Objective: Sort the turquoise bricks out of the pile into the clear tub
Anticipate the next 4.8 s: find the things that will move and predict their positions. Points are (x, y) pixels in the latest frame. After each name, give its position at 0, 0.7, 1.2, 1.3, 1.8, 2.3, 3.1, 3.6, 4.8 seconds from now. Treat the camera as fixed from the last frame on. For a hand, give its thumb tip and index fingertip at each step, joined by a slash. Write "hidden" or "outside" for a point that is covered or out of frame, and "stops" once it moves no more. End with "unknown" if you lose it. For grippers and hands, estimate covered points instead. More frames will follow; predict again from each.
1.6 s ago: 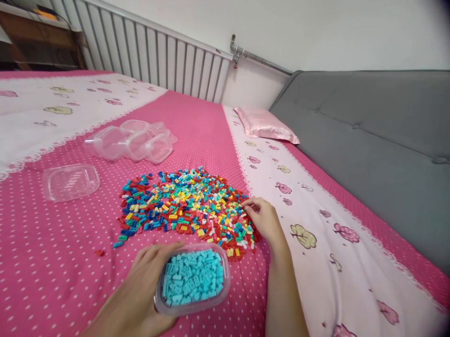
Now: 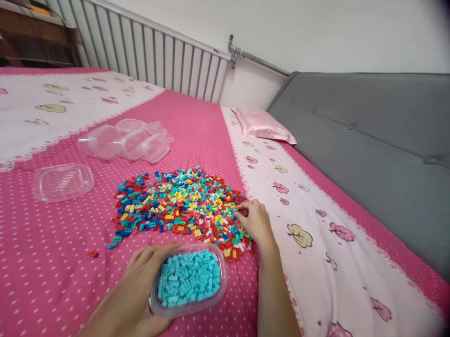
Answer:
small turquoise brick: hidden (233, 204) (202, 238) (190, 251) hidden hidden hidden hidden hidden
left hand: (169, 293)/(178, 248) (169, 293)/(180, 250) (172, 297)/(180, 250) (173, 298)/(181, 251) (175, 300)/(183, 253) (175, 298)/(183, 252) (174, 297)/(181, 251) stops
right hand: (238, 212)/(234, 209) (235, 202)/(234, 202) (206, 239)/(203, 239) (193, 253)/(192, 252) (177, 274)/(181, 264) (179, 260)/(178, 265) (182, 262)/(184, 259) (243, 207)/(241, 208) (238, 211)/(235, 212)

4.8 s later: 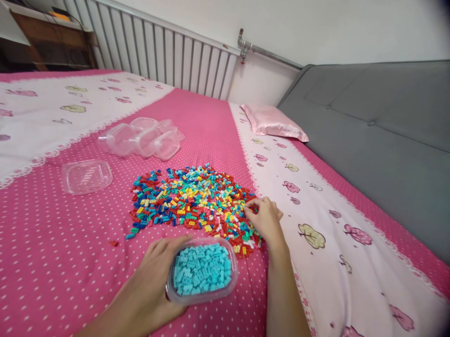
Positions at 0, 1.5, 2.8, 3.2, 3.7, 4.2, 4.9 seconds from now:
small turquoise brick: hidden hidden hidden hidden hidden (244, 192) (203, 252)
right hand: (247, 208)/(245, 209) (198, 250)/(193, 252) (223, 201)/(217, 192) (226, 200)/(222, 195) (228, 195)/(227, 194) (246, 191)/(242, 191) (199, 257)/(204, 254)

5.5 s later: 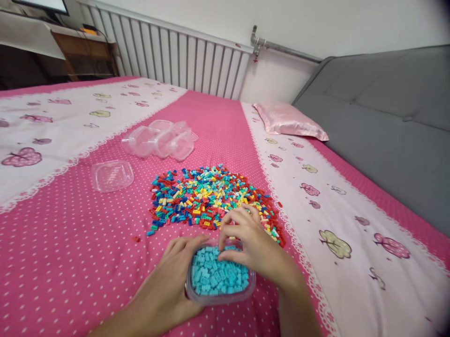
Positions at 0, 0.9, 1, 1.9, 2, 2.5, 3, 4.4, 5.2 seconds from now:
clear tub of turquoise bricks: (221, 272) (220, 273) (221, 268) (215, 262) (215, 263) (214, 262) (217, 265) (209, 272) (217, 268)
left hand: (204, 285)/(211, 244) (204, 285)/(211, 243) (206, 287)/(211, 245) (201, 276)/(204, 234) (202, 276)/(205, 235) (199, 276)/(206, 235) (200, 278)/(206, 236) (203, 282)/(208, 241) (201, 282)/(206, 240)
right hand: (214, 256)/(221, 251) (214, 253)/(214, 256) (212, 258)/(213, 258) (243, 184)/(248, 177) (240, 182)/(245, 176) (239, 183)/(244, 176) (242, 238)/(237, 225) (199, 263)/(199, 264) (236, 218)/(226, 218)

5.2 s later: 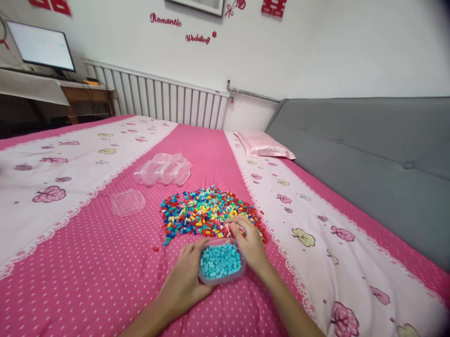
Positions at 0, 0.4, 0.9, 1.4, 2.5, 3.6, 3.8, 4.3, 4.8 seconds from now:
small turquoise brick: hidden hidden hidden hidden hidden (220, 203) (222, 225) hidden hidden
left hand: (210, 277)/(211, 242) (206, 286)/(209, 245) (210, 289)/(211, 246) (209, 282)/(213, 243) (215, 283)/(214, 244) (214, 271)/(209, 234) (214, 270)/(207, 234) (215, 270)/(213, 240) (218, 268)/(215, 239)

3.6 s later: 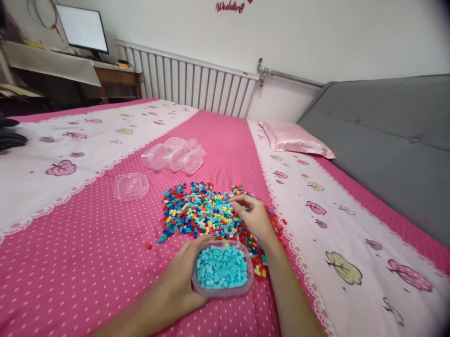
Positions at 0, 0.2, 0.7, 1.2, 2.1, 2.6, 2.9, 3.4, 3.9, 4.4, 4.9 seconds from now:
small turquoise brick: (231, 202) (229, 233) hidden hidden hidden hidden hidden hidden hidden hidden hidden
left hand: (212, 287)/(212, 239) (212, 284)/(210, 238) (213, 286)/(216, 247) (218, 285)/(219, 247) (216, 288)/(213, 238) (213, 290)/(210, 239) (213, 290)/(208, 240) (213, 285)/(211, 244) (214, 290)/(210, 244) (209, 286)/(204, 241) (217, 190)/(209, 197)
right hand: (232, 202)/(227, 203) (228, 233)/(228, 233) (207, 259)/(208, 257) (204, 249)/(208, 251) (231, 208)/(231, 219) (247, 223)/(253, 211) (250, 234)/(256, 222) (273, 243)/(264, 250) (274, 247)/(266, 253) (227, 201)/(228, 203) (229, 226)/(224, 224)

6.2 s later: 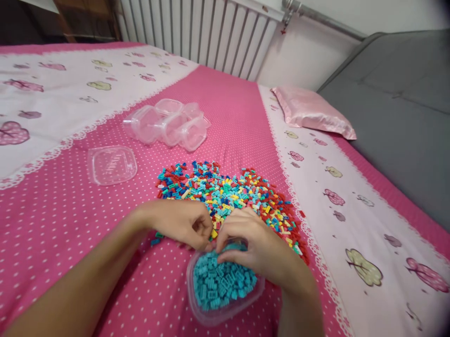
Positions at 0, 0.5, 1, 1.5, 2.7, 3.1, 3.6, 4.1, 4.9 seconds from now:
left hand: (209, 251)/(197, 255) (208, 252)/(195, 256) (209, 214)/(205, 217) (204, 219)/(207, 224) (225, 198)/(222, 201) (223, 196)/(225, 191) (223, 195)/(226, 190) (238, 240)/(229, 232) (225, 222)/(228, 223)
right hand: (210, 257)/(217, 258) (222, 246)/(223, 252) (240, 216)/(242, 220) (241, 207)/(239, 211) (226, 254)/(228, 252) (225, 258)/(225, 251) (224, 247)/(227, 248) (252, 203)/(247, 199) (252, 202)/(245, 200)

